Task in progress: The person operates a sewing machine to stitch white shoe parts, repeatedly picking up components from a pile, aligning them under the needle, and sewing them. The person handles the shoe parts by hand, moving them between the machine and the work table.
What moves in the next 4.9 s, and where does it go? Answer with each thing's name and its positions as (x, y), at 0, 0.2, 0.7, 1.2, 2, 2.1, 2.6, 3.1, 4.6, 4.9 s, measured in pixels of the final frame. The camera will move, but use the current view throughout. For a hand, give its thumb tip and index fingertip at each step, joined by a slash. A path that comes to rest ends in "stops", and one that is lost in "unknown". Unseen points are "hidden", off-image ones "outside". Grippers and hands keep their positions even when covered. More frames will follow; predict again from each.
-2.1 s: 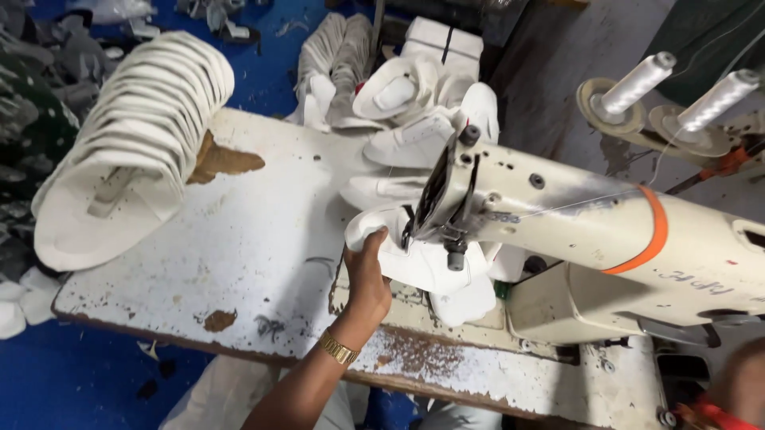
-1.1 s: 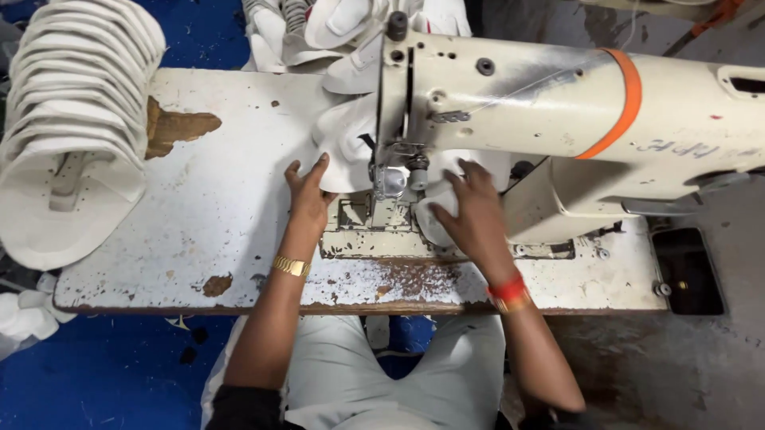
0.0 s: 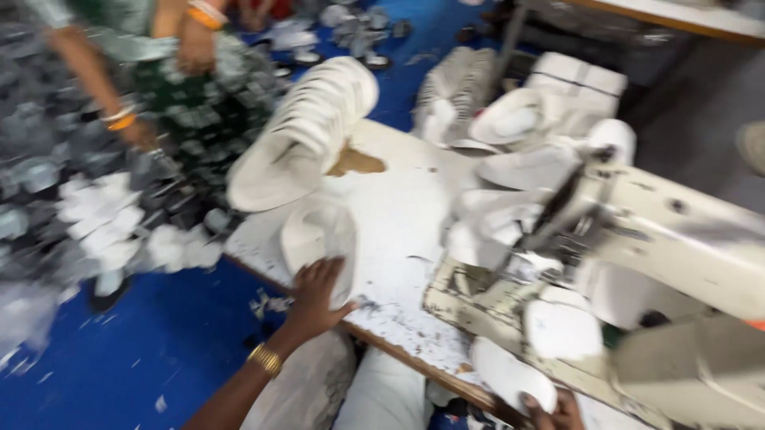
white shoe upper: (319, 245) (326, 269) (429, 337) (475, 351) (463, 346) (462, 347) (462, 350) (467, 349) (507, 294) (505, 282)
white shoe tongue: (512, 375) (504, 386) (577, 405) (558, 415) (494, 372) (493, 371) (483, 371) (487, 371) (535, 303) (532, 282)
left hand: (357, 306)/(343, 259) (351, 330)/(349, 278) (376, 341)/(391, 323) (437, 344)/(439, 328) (436, 341)/(438, 328) (431, 341)/(434, 332) (433, 347)/(433, 330) (436, 350)/(436, 330) (487, 285)/(489, 272) (484, 272)/(482, 260)
right hand: (528, 418)/(539, 405) (525, 405)/(537, 391) outside/(637, 419) outside/(605, 418) (526, 394)/(528, 363) (523, 392)/(526, 361) (510, 387)/(526, 358) (512, 386)/(535, 358) (565, 342)/(589, 301) (567, 310)/(576, 275)

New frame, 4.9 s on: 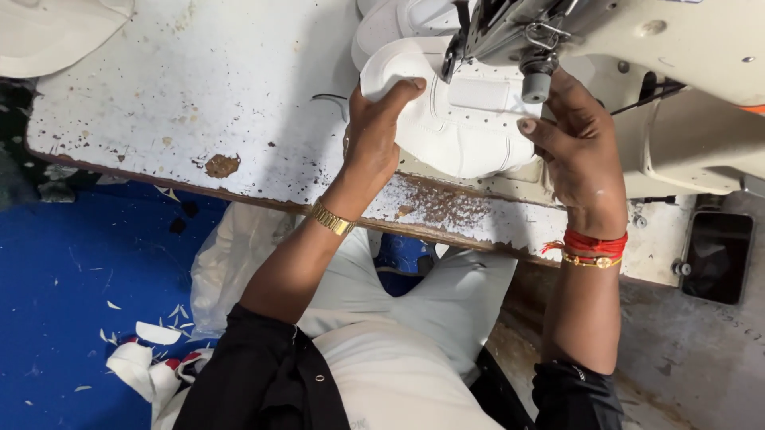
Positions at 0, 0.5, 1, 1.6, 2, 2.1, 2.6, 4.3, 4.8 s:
white shoe upper: (452, 107) (438, 106) (445, 109) (440, 113) (451, 111) (456, 109) (459, 103) (440, 47) (416, 25)
white shoe tongue: (488, 96) (477, 86) (478, 89) (473, 86) (477, 90) (480, 90) (481, 92) hidden hidden
left hand: (419, 91)/(415, 70) (416, 95)/(408, 74) (415, 96)/(408, 80) (411, 86)/(407, 66) (421, 61)/(422, 35) (425, 58)/(429, 31) (428, 53)/(434, 31) (414, 18)/(416, 12) (389, 15)/outside
right hand: (526, 122)/(542, 68) (595, 131)/(621, 96) (693, 205)/(753, 211) (689, 215)/(758, 186) (690, 215)/(760, 186) (688, 220)/(760, 186) (681, 211)/(745, 186) outside unknown

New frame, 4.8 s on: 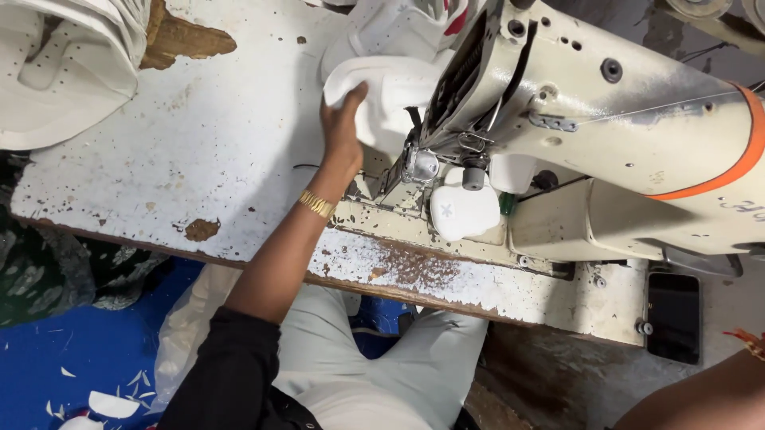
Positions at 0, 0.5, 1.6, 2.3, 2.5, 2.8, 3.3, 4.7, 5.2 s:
white shoe upper: (60, 81) (60, 81) (80, 67) (222, 201) (247, 209) (308, 243) (361, 271) (384, 273) (386, 270)
white shoe tongue: (465, 211) (465, 211) (453, 266) (419, 252) (437, 249) (474, 248) (478, 249) (442, 257) (424, 250)
left hand: (368, 87)/(356, 74) (324, 165)/(314, 146) (156, 89)/(100, 52) (265, 258)/(266, 208) (275, 257)/(258, 209) (262, 252)/(261, 216) (313, 249)/(326, 232) (351, 244)/(349, 228) (351, 244)/(350, 229)

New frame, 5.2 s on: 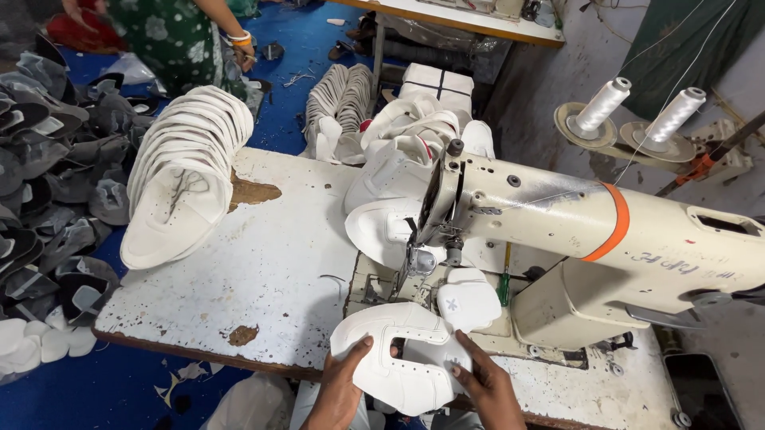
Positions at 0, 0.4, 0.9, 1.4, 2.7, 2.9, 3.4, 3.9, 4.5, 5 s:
white shoe upper: (398, 356) (398, 355) (398, 353) (399, 352) (398, 336) (397, 336) (395, 336) (388, 339) (417, 311) (422, 268)
white shoe tongue: (435, 355) (428, 350) (428, 350) (428, 349) (428, 341) (426, 340) (419, 344) (413, 344) (439, 324) (440, 260)
left hand: (368, 341)/(366, 332) (369, 338)/(368, 331) (370, 336)/(368, 326) (371, 337)/(373, 325) (368, 327)/(370, 314) (369, 327)/(373, 314) (372, 332)/(371, 313) (364, 331)/(364, 318) (380, 317)/(384, 299) (396, 263)/(389, 249)
right hand: (453, 369)/(459, 336) (449, 365)/(453, 334) (456, 358)/(454, 333) (457, 358)/(458, 332) (458, 346)/(456, 324) (454, 345)/(451, 323) (445, 345)/(456, 318) (433, 353)/(444, 319) (461, 352)/(477, 297) (471, 278)/(474, 240)

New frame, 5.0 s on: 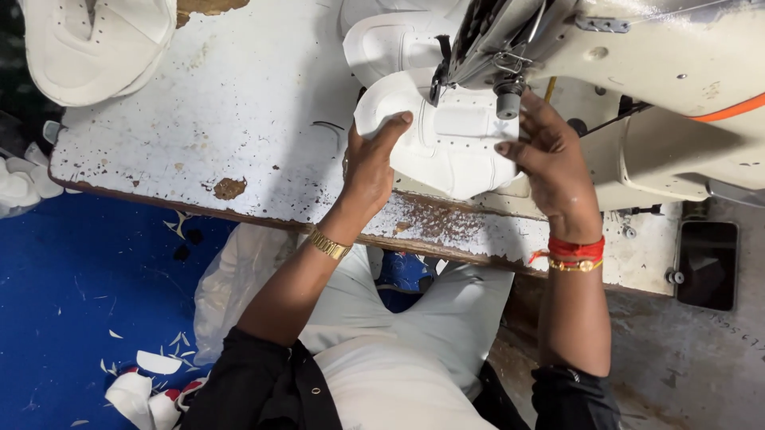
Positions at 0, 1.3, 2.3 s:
white shoe upper: (442, 131) (454, 129) (462, 123)
left hand: (409, 125)/(399, 102) (403, 126)/(397, 114) (423, 83)/(428, 72)
right hand: (507, 147)/(519, 93) (672, 207)/(718, 197) (678, 228)/(738, 191)

